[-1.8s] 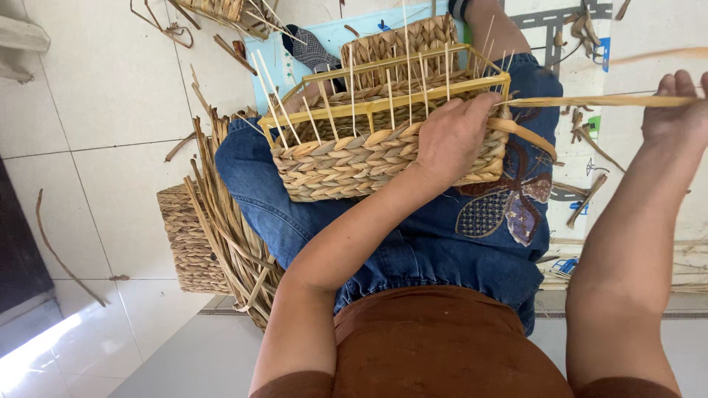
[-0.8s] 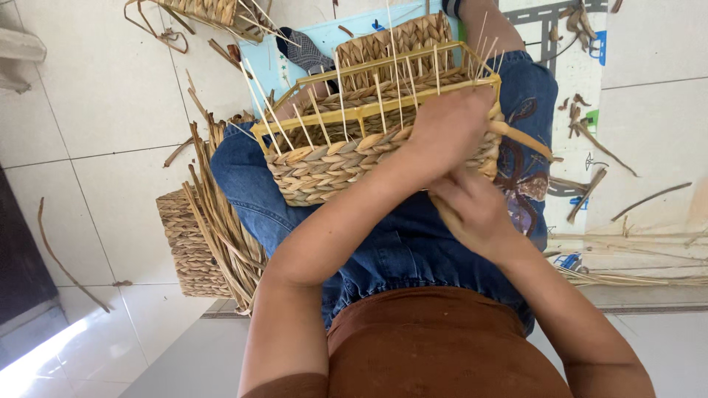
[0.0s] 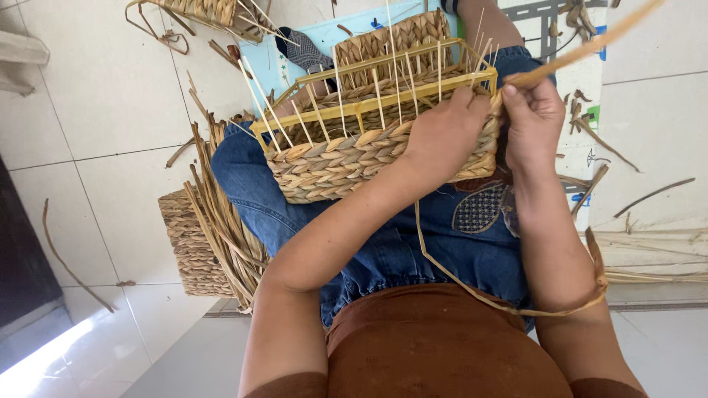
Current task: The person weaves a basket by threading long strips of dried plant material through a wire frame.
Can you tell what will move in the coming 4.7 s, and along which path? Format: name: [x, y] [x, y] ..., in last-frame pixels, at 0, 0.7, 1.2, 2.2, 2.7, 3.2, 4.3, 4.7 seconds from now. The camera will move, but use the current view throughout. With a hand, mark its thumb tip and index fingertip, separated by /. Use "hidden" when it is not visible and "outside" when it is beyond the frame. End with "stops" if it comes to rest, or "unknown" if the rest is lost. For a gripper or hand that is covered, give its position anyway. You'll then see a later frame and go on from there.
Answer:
woven basket with yellow wire frame: [376, 130] [379, 128] [376, 129] [391, 137] [343, 180] [386, 179] [406, 171] [399, 168]
dried plant strip: [575, 53] [543, 64] [523, 71] [423, 155] hidden hidden hidden hidden
wide tapering dried plant strip: hidden hidden hidden hidden hidden [180, 291] [191, 245] [146, 264]
left hand: [470, 123]/[477, 107] [489, 104]/[490, 93] [477, 126]/[491, 97] [267, 142]/[268, 141] [473, 199]/[455, 166] [310, 207]/[276, 186] [223, 251]/[199, 256] [206, 259]/[206, 254]
right hand: [507, 87]/[511, 79] [507, 87]/[488, 90] [489, 98]/[495, 105] [516, 69]/[521, 83] [494, 187]/[492, 141] [471, 194]/[481, 156] [476, 195]/[504, 163] [485, 195]/[491, 167]

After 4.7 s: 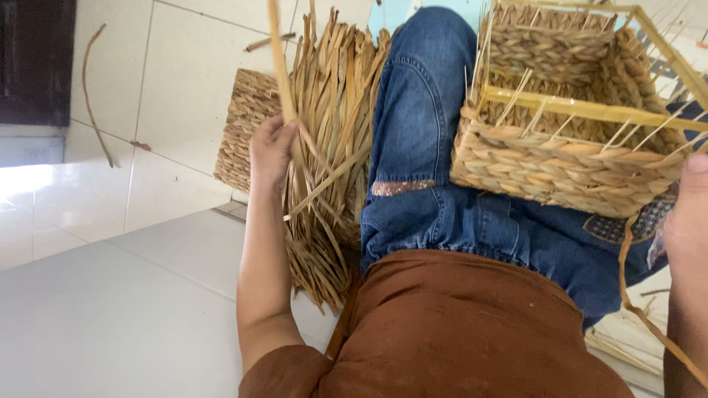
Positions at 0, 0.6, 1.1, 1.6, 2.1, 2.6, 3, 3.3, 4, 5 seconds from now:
woven basket with yellow wire frame: [581, 116] [581, 116] [581, 116] [588, 109] [588, 110] [587, 109] [587, 106] [588, 106] [580, 106] [593, 103]
wide tapering dried plant strip: [282, 77] [516, 181] [565, 195] [680, 234] [554, 115] [600, 202] [600, 202] [547, 123] [694, 173] [577, 200]
left hand: [293, 126]/[294, 122] [372, 121]/[371, 108] [532, 177]/[539, 165] [526, 131]/[530, 117] [518, 132]/[520, 119] [507, 143]/[496, 100] [518, 139]/[499, 99] [513, 135]/[513, 121] [459, 138]/[453, 132] [454, 128]/[455, 121]
right hand: [657, 173]/[675, 151] [621, 235]/[623, 204] [563, 216]/[576, 189] [568, 149]/[571, 145] [541, 139]/[552, 122] [541, 138]/[542, 123] [545, 135]/[544, 121] [548, 133]/[548, 120] [535, 126]/[547, 129] [523, 158]/[529, 151]

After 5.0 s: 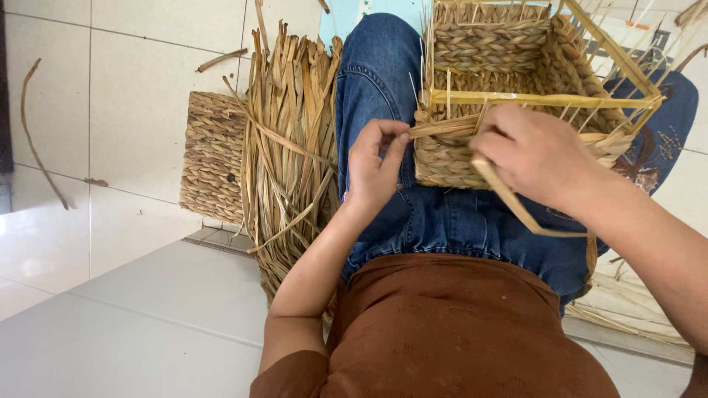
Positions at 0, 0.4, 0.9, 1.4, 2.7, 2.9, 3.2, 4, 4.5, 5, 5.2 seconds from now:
woven basket with yellow wire frame: [525, 97] [520, 100] [522, 101] [526, 98] [521, 93] [519, 96] [517, 99] [508, 87] [510, 91] [501, 94] [500, 97]
wide tapering dried plant strip: [511, 201] [531, 189] [524, 197] [477, 196] [393, 135] [369, 138] [324, 140] [338, 149] [328, 153] [370, 171] [361, 167]
left hand: [403, 136]/[402, 129] [412, 173]/[409, 167] [382, 158]/[381, 156] [440, 209]/[436, 197] [401, 148]/[395, 132] [437, 162]/[438, 144] [416, 112]/[407, 110] [433, 108]/[434, 98] [417, 102]/[415, 94] [331, 179]/[330, 178] [275, 150]/[273, 149]
right hand: [470, 157]/[475, 149] [504, 134]/[495, 129] [497, 152]/[487, 145] [465, 137]/[463, 129] [460, 110]/[457, 110] [459, 106]/[457, 107] [477, 101]/[483, 107] [448, 113]/[454, 105] [444, 109]/[453, 104] [447, 122]/[450, 100] [460, 102]/[463, 94]

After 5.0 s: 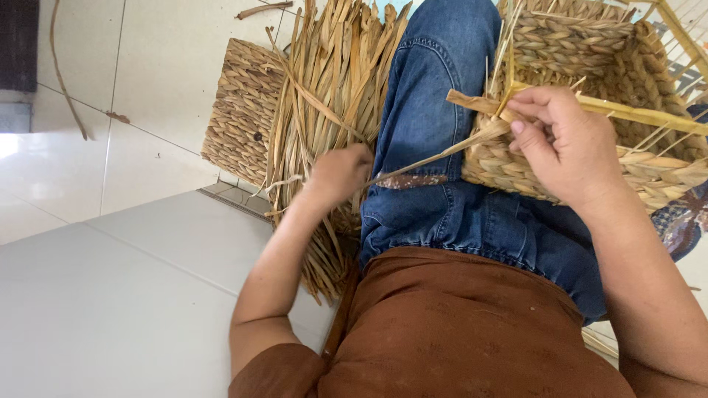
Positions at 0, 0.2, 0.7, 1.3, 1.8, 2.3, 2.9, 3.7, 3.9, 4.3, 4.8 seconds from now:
woven basket with yellow wire frame: [586, 105] [585, 108] [585, 101] [585, 101] [585, 101] [585, 101] [585, 101] [613, 107] stops
wide tapering dried plant strip: [420, 163] [413, 157] [409, 151] [400, 153] [405, 153] [395, 158] [405, 165] [354, 161] [354, 161] [443, 151] [454, 147]
short dried plant strip: [315, 103] [315, 103] [317, 88] [274, 116] [280, 80] stops
long pale dried plant strip: hidden hidden hidden hidden [301, 89] [350, 128] [501, 116] [343, 141] [343, 139] [345, 152] [345, 136]
left hand: [367, 160]/[366, 160] [314, 119]/[311, 117] [309, 82]/[312, 80] [279, 144]/[277, 151] [307, 97]/[292, 96] [352, 146]/[359, 132] [333, 164]/[336, 150] [488, 143]/[493, 124] [485, 133]/[487, 119] [486, 110]/[489, 102] [492, 109]/[493, 102]
right hand: [515, 124]/[524, 101] [538, 105]/[542, 97] [512, 121]/[508, 114] [494, 141]/[484, 136] [488, 149]/[479, 145] [446, 172]/[435, 163] outside [498, 142]/[497, 137] [518, 130]/[518, 125] [515, 134]/[512, 125] [509, 121]/[524, 111]

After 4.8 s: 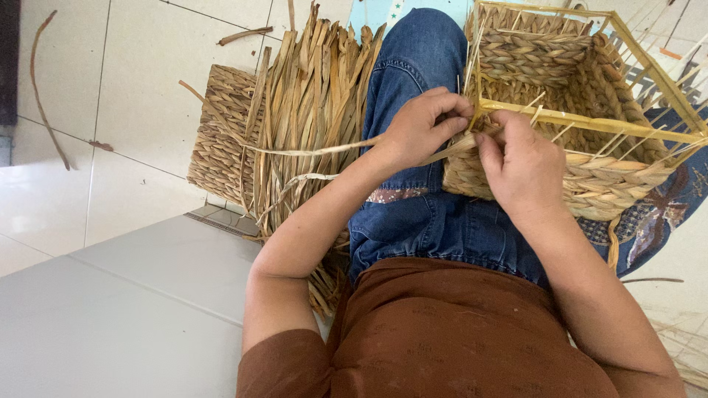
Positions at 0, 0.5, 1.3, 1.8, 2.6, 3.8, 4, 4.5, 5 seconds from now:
woven basket with yellow wire frame: [570, 113] [567, 116] [560, 118] [578, 127] [524, 117] [511, 101] [506, 99] [498, 100] [516, 97]
wide tapering dried plant strip: [431, 157] [435, 157] [343, 141] [400, 123] [588, 120] [589, 52] [575, 67] [620, 57] [620, 57]
long pale dried plant strip: [326, 150] [325, 120] [297, 174] [336, 183] [549, 256] [510, 228] [509, 228] [478, 224] [587, 117]
left hand: [465, 119]/[465, 113] [453, 131]/[452, 118] [447, 121]/[444, 117] [436, 159]/[434, 155] [388, 67]/[388, 63] [611, 153]/[617, 134] [561, 127]/[569, 121] [607, 159]/[597, 152] [545, 122]/[555, 116]
right hand: [480, 130]/[494, 120] [479, 141]/[480, 136] [474, 117]/[481, 110] [473, 130]/[477, 128] [669, 167]/[680, 168] [602, 140]/[610, 133] [604, 137]/[603, 128] [616, 121]/[613, 117] [587, 137]/[597, 125]

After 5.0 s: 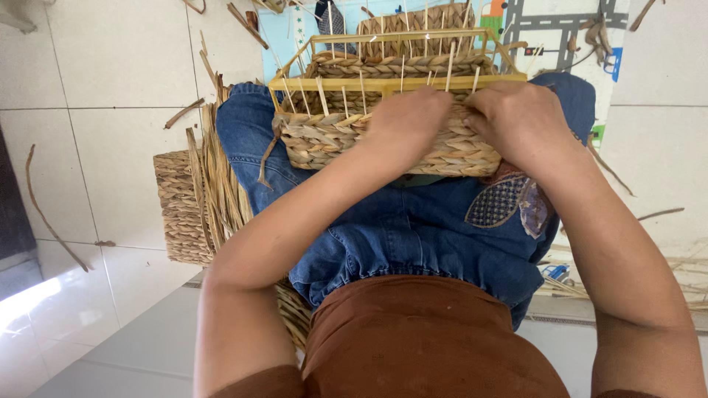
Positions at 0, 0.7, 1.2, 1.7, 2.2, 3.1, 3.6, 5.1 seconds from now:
wide tapering dried plant strip: [321, 122] [280, 150] [408, 192] [447, 111] [433, 92] [333, 123] [310, 131] [416, 150]
long pale dried plant strip: [459, 105] [357, 170] [302, 176] [273, 187] [273, 187] [276, 186] [274, 163] [264, 121]
left hand: [429, 120]/[437, 111] [473, 113]/[471, 111] [436, 118]/[441, 109] [426, 102]/[424, 95] [400, 109]/[403, 83] [418, 116]/[420, 106] [398, 106]/[405, 90] [402, 116]/[401, 108]
right hand: [470, 122]/[475, 107] [491, 118]/[487, 107] [470, 107]/[469, 104] [477, 93]/[487, 86] [454, 108]/[463, 103] [455, 107]/[451, 104] [454, 104]/[465, 98] [436, 101]/[436, 96]

